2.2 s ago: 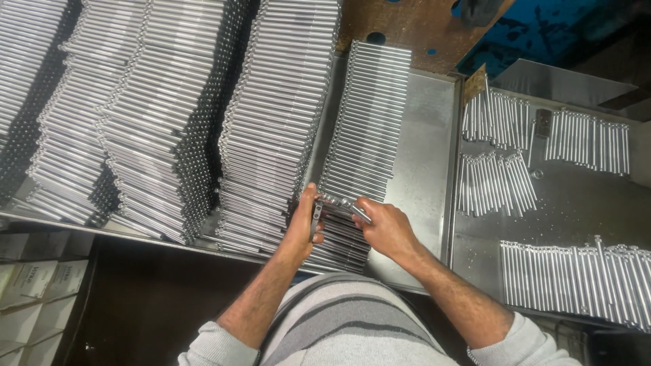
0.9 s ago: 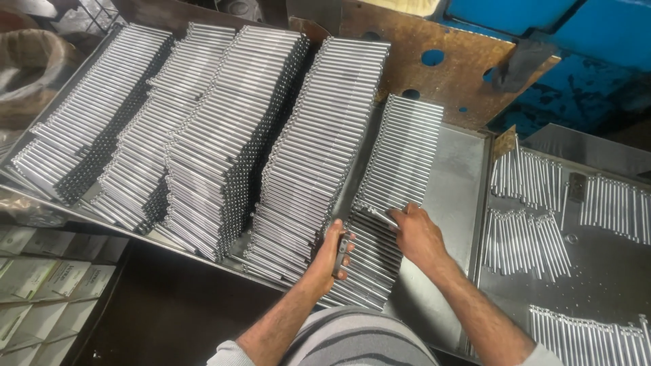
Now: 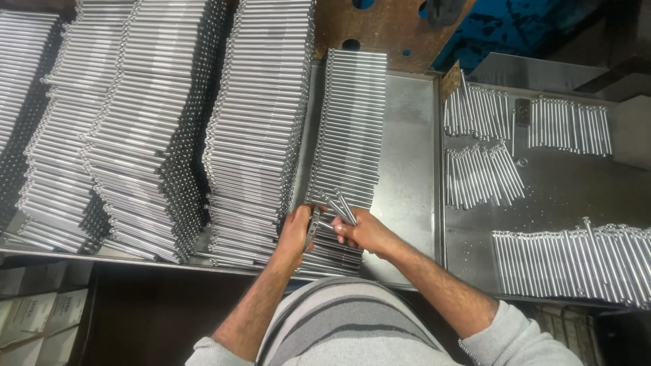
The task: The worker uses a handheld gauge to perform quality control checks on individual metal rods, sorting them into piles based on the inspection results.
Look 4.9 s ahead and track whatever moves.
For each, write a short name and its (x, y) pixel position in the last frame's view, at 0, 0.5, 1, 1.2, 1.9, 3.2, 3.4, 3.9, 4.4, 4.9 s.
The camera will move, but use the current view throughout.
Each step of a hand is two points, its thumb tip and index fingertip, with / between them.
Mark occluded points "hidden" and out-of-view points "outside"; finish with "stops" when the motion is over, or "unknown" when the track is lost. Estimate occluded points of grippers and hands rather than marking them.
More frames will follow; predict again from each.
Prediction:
metal gauge with holes: (312, 228) (309, 227) (309, 226) (311, 226) (304, 224) (307, 232) (293, 231) (312, 223) (309, 224) (291, 217)
bunch of metal rods: (343, 208) (338, 184) (340, 201) (341, 204) (338, 170) (335, 215) (344, 203) (321, 207) (326, 209) (335, 204)
left hand: (308, 208)/(325, 212) (302, 196)/(319, 209) (303, 194)/(315, 212) (308, 205)/(324, 210) (296, 193)/(317, 205) (307, 211)/(320, 217) (282, 202)/(305, 214) (309, 190)/(319, 208) (307, 192)/(323, 206) (283, 188)/(306, 200)
right hand: (336, 226)/(336, 230) (348, 200)/(341, 190) (339, 213)/(336, 209) (333, 223)/(333, 225) (347, 182)/(348, 176) (325, 228)/(330, 232) (346, 219)/(348, 218) (330, 215)/(324, 217) (337, 216)/(335, 225) (348, 207)/(347, 214)

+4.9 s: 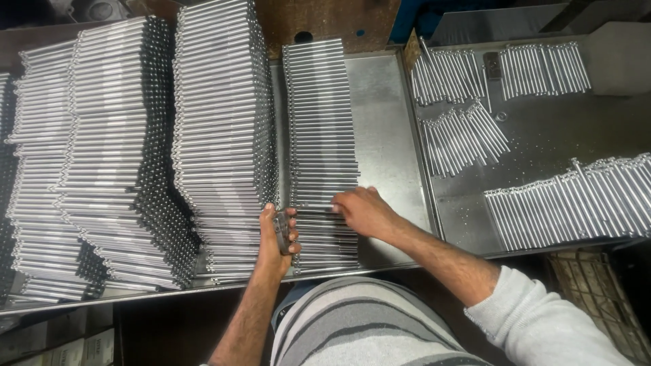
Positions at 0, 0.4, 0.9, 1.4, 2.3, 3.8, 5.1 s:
metal gauge with holes: (282, 232) (289, 180) (326, 172) (339, 167) (300, 201) (312, 253) (323, 252)
bunch of metal rods: (503, 220) (503, 220) (530, 222) (509, 226) (417, 213) (324, 223) (328, 231)
left hand: (266, 205)/(294, 212) (299, 172)/(294, 166) (342, 170)/(328, 154) (360, 174)/(345, 154) (314, 197)/(299, 177) (297, 222)/(317, 236) (307, 222)/(320, 229)
right hand: (337, 210)/(338, 217) (378, 153)/(367, 154) (493, 221)/(523, 206) (483, 226)/(519, 224) (397, 211)/(399, 201) (351, 225)/(337, 219) (343, 238)/(336, 235)

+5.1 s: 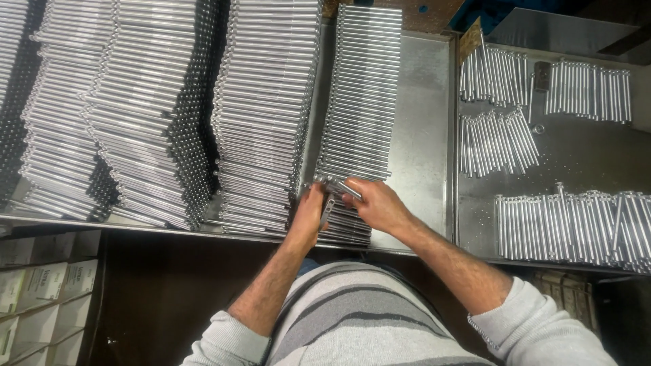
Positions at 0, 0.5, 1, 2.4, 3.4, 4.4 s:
metal gauge with holes: (328, 211) (321, 210) (305, 218) (317, 223) (300, 221) (325, 215)
bunch of metal rods: (342, 188) (351, 194) (347, 176) (354, 207) (353, 190) (346, 203)
left hand: (319, 178)/(328, 190) (314, 184)/(334, 195) (296, 189)/(317, 201) (318, 201)/(334, 204) (296, 191)/(317, 202) (320, 186)/(333, 201)
right hand: (350, 202)/(344, 198) (349, 207)/(349, 208) (362, 185)/(358, 180) (342, 221)/(347, 218) (357, 207)/(359, 205) (351, 215)/(351, 222)

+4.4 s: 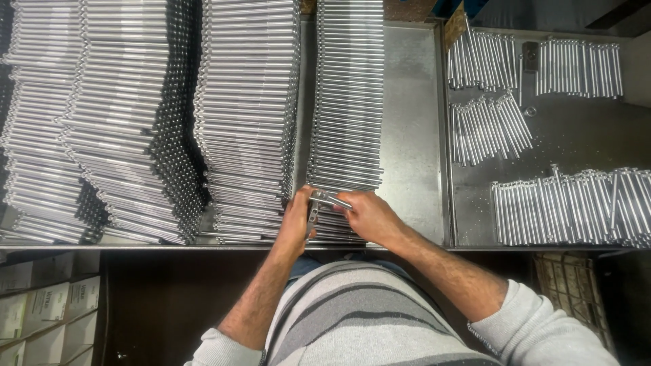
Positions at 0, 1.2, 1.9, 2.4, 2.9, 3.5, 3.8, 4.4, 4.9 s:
metal gauge with holes: (313, 215) (312, 216) (312, 213) (297, 206) (314, 165) (334, 145) (344, 153) (345, 155) (333, 148)
bunch of metal rods: (334, 200) (327, 207) (328, 215) (334, 194) hidden hidden hidden hidden hidden
bunch of metal rods: (506, 213) (506, 213) (506, 213) (506, 213) (506, 213) (496, 205) (479, 205) (476, 209) (434, 186)
left hand: (306, 186)/(321, 199) (313, 188)/(328, 195) (311, 199)/(326, 201) (309, 187)/(304, 185) (337, 165)/(319, 155) (356, 159)/(338, 129) (366, 168)/(343, 137) (366, 170)/(343, 139) (356, 163)/(336, 133)
right hand: (339, 212)/(340, 219) (335, 209)/(336, 222) (334, 215)/(335, 223) (341, 197)/(336, 191) (387, 174)/(386, 162) (470, 207)/(501, 198) (464, 209)/(490, 205) (463, 203)/(480, 204) (426, 175)/(430, 164)

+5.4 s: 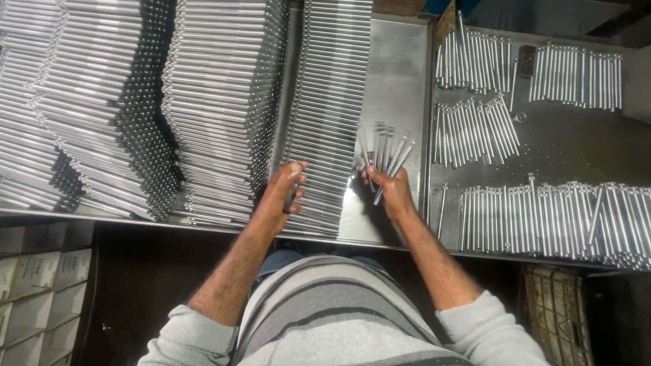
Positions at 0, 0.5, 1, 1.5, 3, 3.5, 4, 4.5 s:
metal gauge with holes: (292, 191) (307, 190) (303, 189) (295, 199) (284, 196) (308, 189) (298, 190) (295, 194)
bunch of metal rods: (386, 159) (324, 164) (329, 166) (329, 154) (331, 150) (315, 165) (325, 169) (316, 151)
left hand: (298, 168)/(305, 164) (304, 169)/(304, 180) (298, 168)/(306, 179) (286, 167)/(306, 179) (275, 167)/(297, 179) (306, 167)/(312, 176) (296, 169)/(305, 178) (288, 162)/(306, 174)
right hand: (379, 170)/(378, 171) (323, 183)/(324, 184) (333, 189)/(338, 195) (349, 166)/(347, 162) (344, 165)/(346, 164) (320, 184)/(320, 188) (325, 189)/(328, 194) (330, 168)/(331, 160)

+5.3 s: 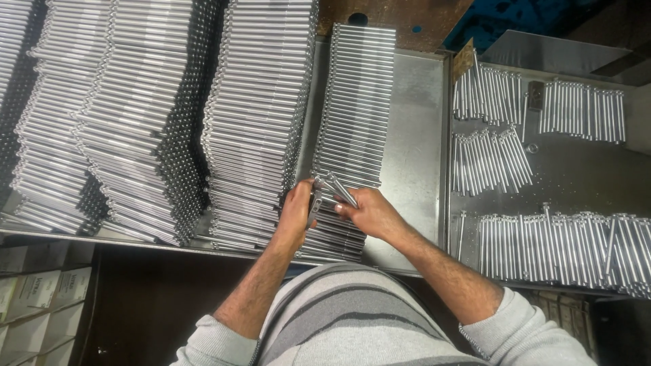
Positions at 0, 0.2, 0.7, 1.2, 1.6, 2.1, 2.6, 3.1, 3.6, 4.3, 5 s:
metal gauge with holes: (314, 207) (314, 208) (319, 205) (317, 211) (317, 209) (316, 206) (327, 206) (321, 212) (317, 214) (315, 162) (335, 155)
bunch of metal rods: (339, 190) (342, 187) (330, 183) (335, 187) (344, 191) (333, 174) (326, 189) (332, 202) (336, 208) hidden hidden
left hand: (313, 177)/(318, 195) (311, 178)/(326, 188) (312, 173)/(324, 189) (310, 169)/(327, 189) (317, 187)/(333, 192) (309, 172)/(327, 185) (329, 180)/(339, 188) (325, 186)/(339, 192) (318, 190)/(335, 194) (326, 151)/(316, 145) (354, 167)/(343, 137)
right hand: (336, 208)/(340, 213) (339, 206)/(341, 208) (343, 194)/(339, 195) (349, 199)/(342, 206) (333, 205)/(337, 216) (347, 180)/(344, 175) (337, 197)/(337, 208) (334, 204)/(336, 217) (345, 206)/(343, 221) (360, 190)/(388, 154) (360, 104)/(353, 80)

